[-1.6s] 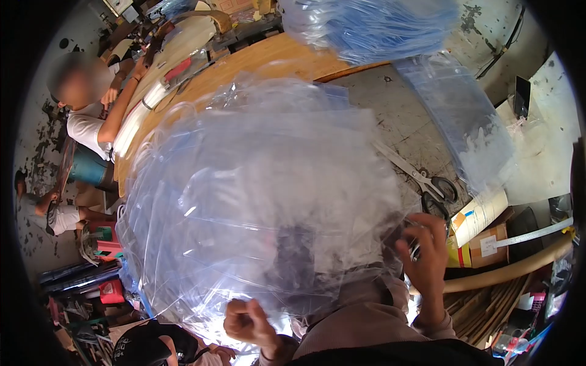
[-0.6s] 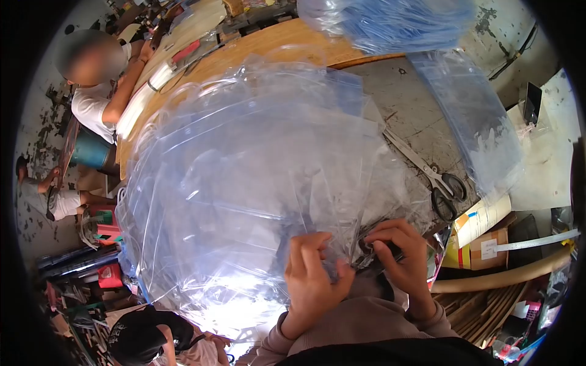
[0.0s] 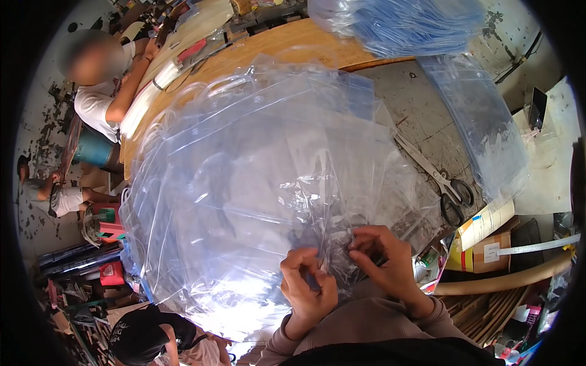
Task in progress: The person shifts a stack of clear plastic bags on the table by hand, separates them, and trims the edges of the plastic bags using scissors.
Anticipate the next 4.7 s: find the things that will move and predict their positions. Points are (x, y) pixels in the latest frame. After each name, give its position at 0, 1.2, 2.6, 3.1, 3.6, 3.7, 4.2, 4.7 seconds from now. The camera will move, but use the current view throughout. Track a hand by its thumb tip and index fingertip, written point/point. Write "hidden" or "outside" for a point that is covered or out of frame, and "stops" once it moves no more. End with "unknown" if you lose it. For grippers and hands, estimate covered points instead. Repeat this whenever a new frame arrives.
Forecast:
clear plastic bag: (307, 174) (468, 150) (479, 127) stops
clear plastic bag: hidden (299, 188) (303, 208) (314, 191) (314, 193) (314, 194) (314, 196) (307, 191)
left hand: (313, 275)/(305, 248) (384, 326)/(386, 298) (383, 300)/(383, 269) (391, 283)/(388, 243) (369, 273)/(363, 242) (379, 275)/(370, 244) (388, 277)/(388, 252) (384, 276)/(399, 259)
right hand: (351, 256)/(356, 231) (537, 203)/(543, 185) (387, 253)/(386, 244) (392, 256)/(384, 239) (396, 250)/(386, 237) (395, 250)/(386, 236) (392, 252)/(388, 232) (377, 216)/(395, 190)

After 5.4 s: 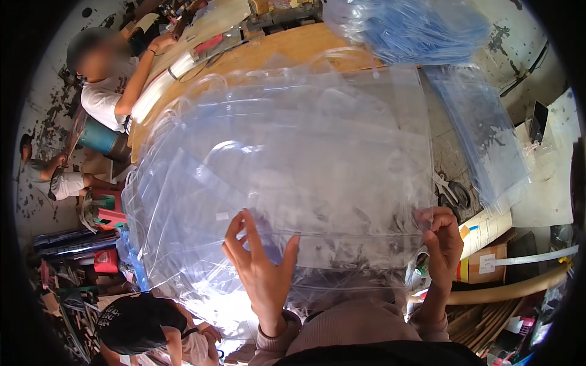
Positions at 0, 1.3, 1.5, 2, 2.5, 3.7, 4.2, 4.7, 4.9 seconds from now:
clear plastic bag: (339, 192) (350, 197) (349, 192) (350, 192) (350, 194) (355, 198) (359, 202) (364, 207) (363, 208)
clear plastic bag: (353, 142) (333, 150) (336, 149) (339, 144) (341, 146) (358, 149) (479, 152) (479, 137) (478, 137)
left hand: (289, 238)/(250, 213) (317, 253)/(331, 243) (318, 254)/(331, 245) (319, 253)/(331, 246) (317, 253)/(332, 245) (316, 256)/(321, 243) (332, 245)/(305, 220) (322, 241)/(304, 219) (311, 245)/(282, 217)
right hand: (424, 233)/(432, 228) (376, 224)/(376, 196) (354, 231)/(355, 205) (352, 234)/(353, 206) unknown

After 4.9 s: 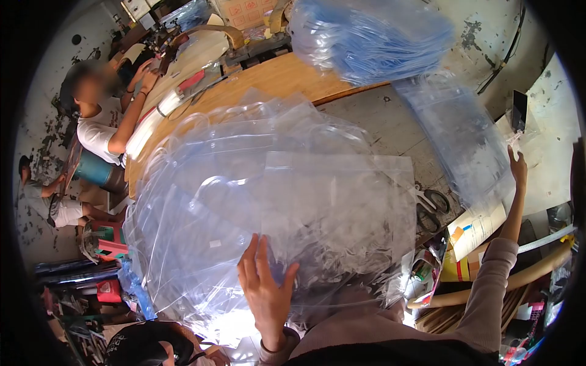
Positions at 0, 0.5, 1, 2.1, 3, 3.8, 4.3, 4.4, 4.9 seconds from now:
clear plastic bag: (339, 227) (337, 222) (340, 220) (345, 215) (209, 225) (239, 219) (125, 291) (141, 259) (290, 194)
left hand: (295, 264)/(266, 242) (284, 268)/(263, 244) (313, 299)/(334, 262) (292, 265)/(300, 256) (210, 287)/(197, 268) (246, 269)/(236, 246) (189, 342)/(143, 327) (206, 330)/(149, 309) (342, 261)/(365, 232)
right hand: (508, 149)/(516, 146) (510, 144)/(510, 143) (332, 255)/(328, 236) (348, 225)/(335, 238) (313, 271)/(306, 285) (329, 270)/(313, 255) (240, 315)/(230, 326) (267, 302)/(254, 310) (344, 250)/(343, 238)

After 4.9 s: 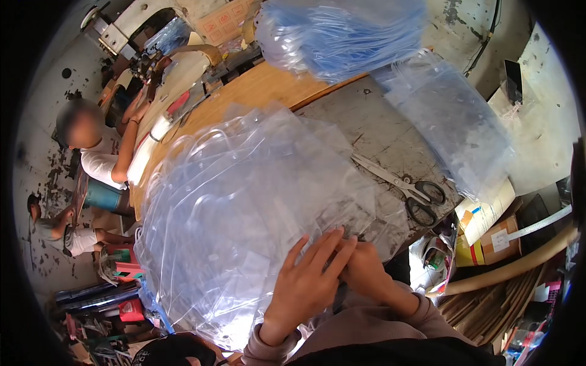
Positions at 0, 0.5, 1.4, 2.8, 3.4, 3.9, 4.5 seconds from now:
black-handled scissors: (407, 187) (407, 187) (407, 187) (405, 188) (416, 199) (392, 262) (367, 282)
clear plastic bag: (270, 206) (258, 208) (247, 225) (246, 230) (240, 237) (251, 228) (254, 234)
left hand: (328, 266)/(346, 237) (323, 295)/(313, 283) (340, 289)/(326, 258) (334, 248)/(333, 242) (332, 249)/(328, 250) (339, 295)/(340, 280) (330, 297)/(338, 288)
right hand: (331, 254)/(328, 243) (335, 244)/(329, 235) (343, 253)/(344, 250) (427, 210)/(424, 184) (424, 225)/(427, 190) (384, 282)/(401, 258) (371, 300)/(382, 279)

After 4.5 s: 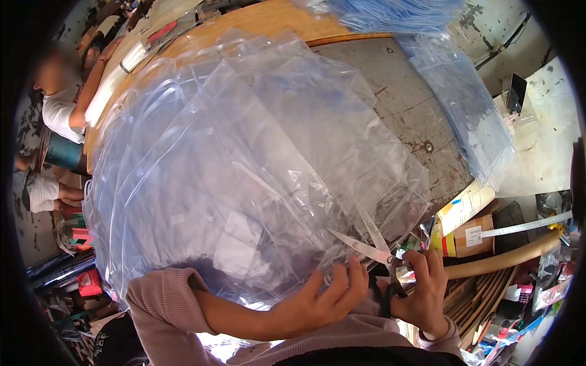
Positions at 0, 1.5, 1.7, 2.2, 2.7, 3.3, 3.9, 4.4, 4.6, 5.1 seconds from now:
black-handled scissors: (388, 259) (385, 253) (384, 251) (386, 254) (381, 254) (380, 254) (379, 250) stops
left hand: (340, 278)/(352, 267) (339, 274)/(349, 265) (338, 275)/(346, 266) (338, 276)/(345, 266) (342, 273)/(344, 269) (348, 273)/(337, 278) (350, 276)/(338, 278) (354, 280)/(336, 283) stops
right hand: (385, 281)/(405, 255) (376, 280)/(399, 252) (377, 275)/(399, 250) (371, 283)/(400, 251) (374, 294)/(387, 263) (374, 295)/(379, 264) stops

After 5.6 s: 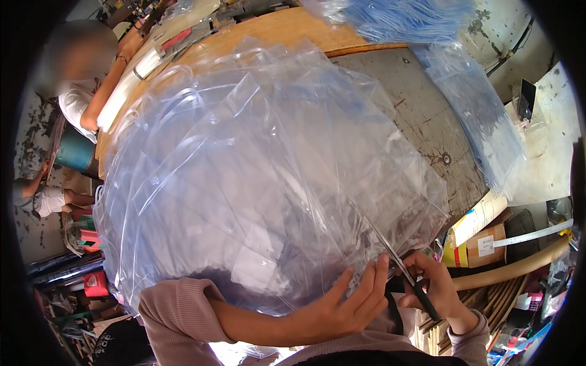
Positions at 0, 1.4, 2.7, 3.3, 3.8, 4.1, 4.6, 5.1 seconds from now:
black-handled scissors: (396, 259) (428, 160) stops
clear plastic bag: (256, 197) (253, 185) (247, 193) (256, 194) (257, 195) (252, 202) (253, 193) (260, 192)
left hand: (372, 297)/(357, 297) (377, 293)/(382, 279) (367, 291)/(383, 280) (367, 289)/(379, 277) (367, 286)/(380, 276) (375, 351)/(387, 350) (365, 343)/(373, 336) (365, 308)/(364, 302)
right hand: (393, 308)/(402, 272) (398, 244)/(394, 239) (295, 26)/(313, 29) (530, 290)/(528, 294) (517, 288)/(507, 289) (419, 295)/(408, 275) (357, 279)/(364, 233) (378, 249)/(377, 228)

